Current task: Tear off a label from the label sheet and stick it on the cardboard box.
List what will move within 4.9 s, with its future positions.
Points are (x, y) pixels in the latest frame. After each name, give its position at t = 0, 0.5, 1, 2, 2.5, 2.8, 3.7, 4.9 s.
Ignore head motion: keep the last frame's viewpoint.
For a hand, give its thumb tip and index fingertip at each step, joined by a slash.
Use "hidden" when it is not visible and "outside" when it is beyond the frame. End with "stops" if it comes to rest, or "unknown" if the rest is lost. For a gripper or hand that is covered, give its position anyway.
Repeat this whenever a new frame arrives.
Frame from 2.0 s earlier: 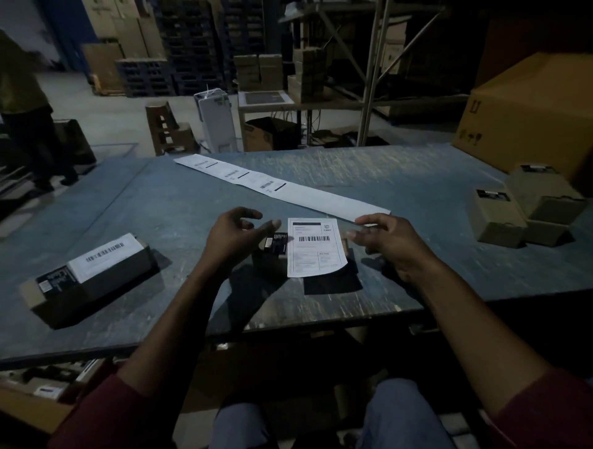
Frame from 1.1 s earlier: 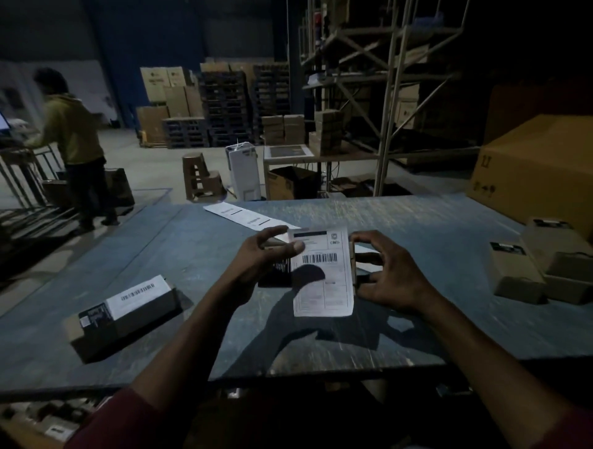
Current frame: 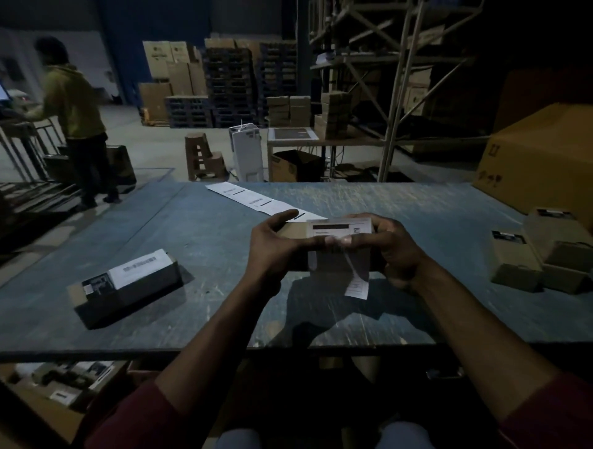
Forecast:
small cardboard box with white label: (322, 245) (328, 256) (326, 256) (341, 260) (332, 257) (332, 272) (341, 278) (338, 279)
left hand: (332, 238)/(302, 211) (327, 240)/(310, 221) (329, 235)/(312, 228) (322, 282)/(337, 234) (313, 272)/(317, 236) (306, 277)/(318, 247) (321, 302)/(334, 237) (337, 284)/(362, 240)
right hand: (342, 243)/(338, 223) (346, 240)/(344, 234) (336, 241)/(334, 231) (355, 235)/(346, 250) (360, 278)/(353, 229) (360, 280)/(353, 243) (369, 290)/(364, 267) (365, 281)/(367, 256)

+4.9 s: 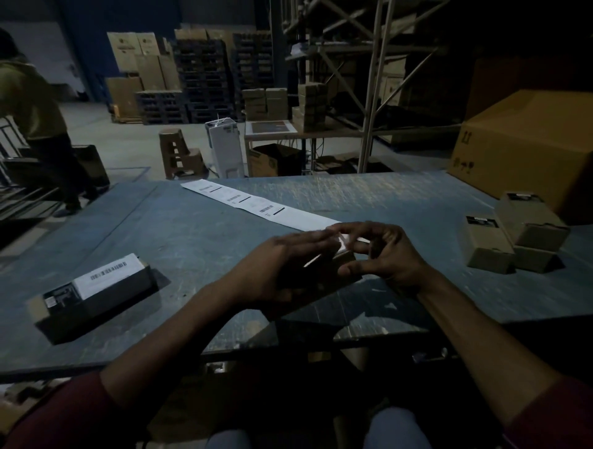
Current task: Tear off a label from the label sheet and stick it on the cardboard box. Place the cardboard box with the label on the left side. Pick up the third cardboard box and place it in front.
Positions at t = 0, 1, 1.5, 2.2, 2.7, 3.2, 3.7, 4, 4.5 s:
small cardboard box with white label: (315, 274) (248, 250) (214, 248) (174, 247) stops
small cardboard box: (486, 243) (486, 243) (486, 243) (486, 243) (486, 243) (479, 243) (314, 270) (286, 285) (295, 289)
left hand: (314, 279)/(337, 233) (253, 265)/(249, 232) unknown
right hand: (342, 274)/(343, 250) (292, 271)/(288, 223) (279, 273)/(270, 260) (294, 262)/(289, 258) (458, 234)/(482, 229) (459, 246)/(491, 247) (340, 282)/(354, 254) (317, 283)/(312, 253) (311, 240)/(315, 240)

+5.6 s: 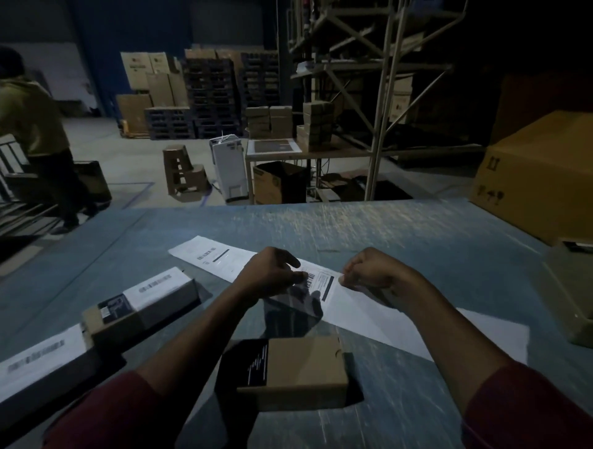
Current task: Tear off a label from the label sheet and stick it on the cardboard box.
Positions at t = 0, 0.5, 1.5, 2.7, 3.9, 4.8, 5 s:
long white label sheet: (345, 304) (357, 291) (350, 296) (352, 293) (380, 280) (386, 267) (386, 264)
white barcode shipping label: (312, 282) (328, 256) (328, 262) (325, 260) (318, 256) (328, 259) (324, 256)
left hand: (308, 273)/(298, 267) (345, 253)/(330, 242) (339, 257)/(329, 253) (326, 246)/(325, 251) (292, 242)/(294, 248) (296, 241)/(296, 246) (289, 239)/(287, 243)
right hand: (346, 284)/(354, 284) (345, 257)/(344, 252) (340, 257)/(341, 240) (340, 256)/(351, 215) (398, 282)/(387, 255) (380, 271)/(384, 249) (387, 271)/(387, 251)

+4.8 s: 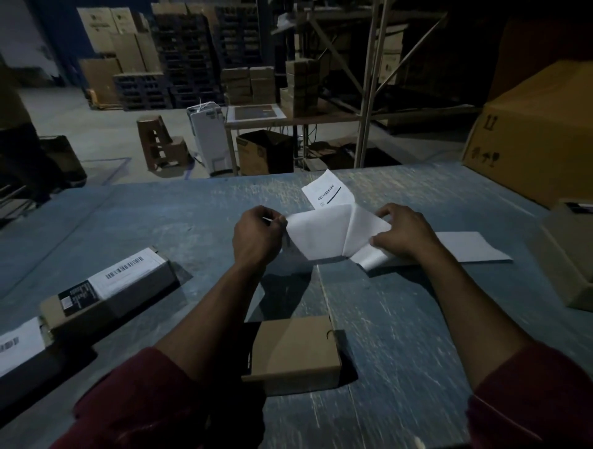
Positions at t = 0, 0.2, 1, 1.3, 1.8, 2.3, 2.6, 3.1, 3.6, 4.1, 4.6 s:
long white label sheet: (380, 239) (380, 236) (405, 272) stops
white barcode shipping label: (317, 232) (313, 230) (315, 233) (338, 249) (323, 261) (286, 333) (304, 311) (294, 325) (292, 342) (291, 347) (290, 350)
left hand: (281, 214)/(281, 219) (273, 213)/(271, 217) (267, 196)/(268, 200) (260, 236)/(257, 218) (255, 248)/(270, 279) (270, 303)/(264, 313) (269, 307)/(271, 301) (258, 318)/(253, 321) (262, 336)/(247, 333) (265, 346)/(239, 321) (269, 341)/(239, 328)
right hand: (373, 243)/(377, 219) (380, 242)/(379, 221) (353, 245)/(361, 179) (384, 255)/(387, 220) (373, 276)/(364, 266) outside/(291, 382) (355, 305)/(353, 283) (334, 326)/(344, 298) (327, 344)/(336, 322) (325, 359)/(339, 330) (320, 361)/(336, 341)

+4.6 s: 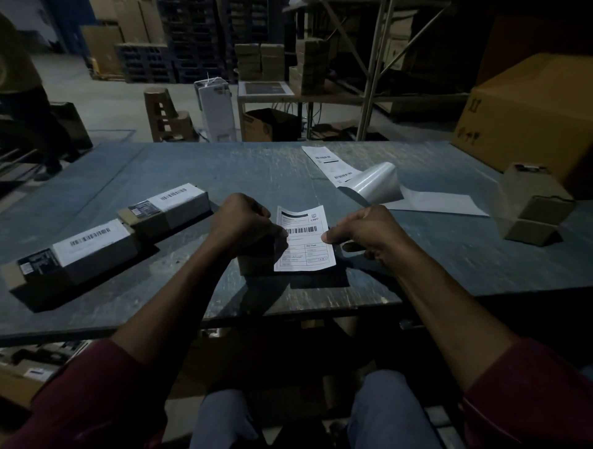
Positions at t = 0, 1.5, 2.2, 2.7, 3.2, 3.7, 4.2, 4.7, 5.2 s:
small cardboard box: (278, 255) (283, 247) (278, 222) (291, 221) (288, 214) (294, 224) (304, 208) (297, 218) (307, 221)
white barcode shipping label: (303, 239) (299, 242) (289, 229) (306, 230) (306, 221) (311, 231) (324, 222) (310, 210) (320, 213)
left hand: (289, 233)/(267, 228) (271, 219)/(263, 232) (278, 214)/(252, 194) (291, 215)/(257, 181) (298, 206)/(263, 177) (291, 206)/(268, 190) (280, 191)/(276, 168) (262, 194)/(273, 202) (290, 257)/(295, 185)
right hand: (324, 241)/(334, 235) (330, 269)/(316, 233) (319, 252)/(317, 199) (311, 226)/(316, 198) (311, 216)/(312, 180) (315, 193)/(314, 188) (337, 170)/(328, 195) (321, 259)/(317, 175) (331, 244)/(319, 198)

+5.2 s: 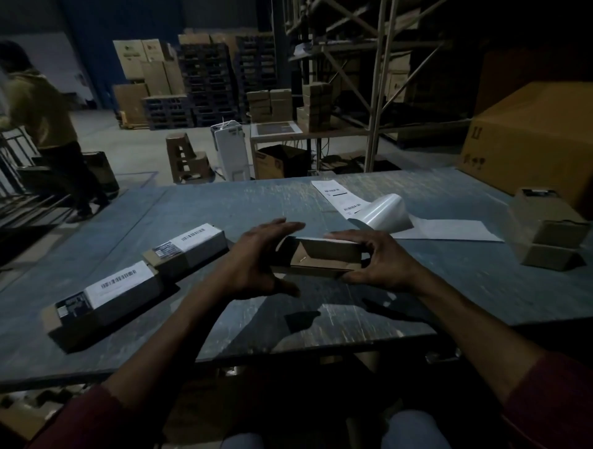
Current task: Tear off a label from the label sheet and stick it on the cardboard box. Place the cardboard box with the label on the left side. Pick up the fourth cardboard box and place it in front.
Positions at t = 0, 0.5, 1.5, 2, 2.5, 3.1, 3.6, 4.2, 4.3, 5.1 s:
small cardboard box: (317, 257) (322, 270) (311, 269) (233, 239) (183, 232) (189, 230) stops
white barcode shipping label: (329, 248) (328, 258) (322, 258) (244, 224) (197, 216) stops
small cardboard box: (548, 217) (548, 217) (548, 217) (548, 217) (548, 217) (548, 217) (553, 216) (524, 202) (477, 207) (313, 270)
left hand: (302, 294)/(303, 223) (301, 277)/(320, 236) (306, 268)/(308, 238) (239, 258)/(222, 218) (196, 244)/(180, 223) (290, 246)/(277, 232) (384, 272)/(373, 272) (373, 261)/(361, 253) (342, 245)/(338, 241) (293, 259)/(289, 253)
right hand: (341, 278)/(327, 234) (341, 283)/(325, 237) (347, 281)/(347, 262) (307, 262)/(301, 239) (319, 267)/(308, 262) (345, 256)/(339, 249) (540, 222)/(588, 213) (521, 217)/(558, 208) (485, 227)/(511, 207) (369, 185)/(383, 186)

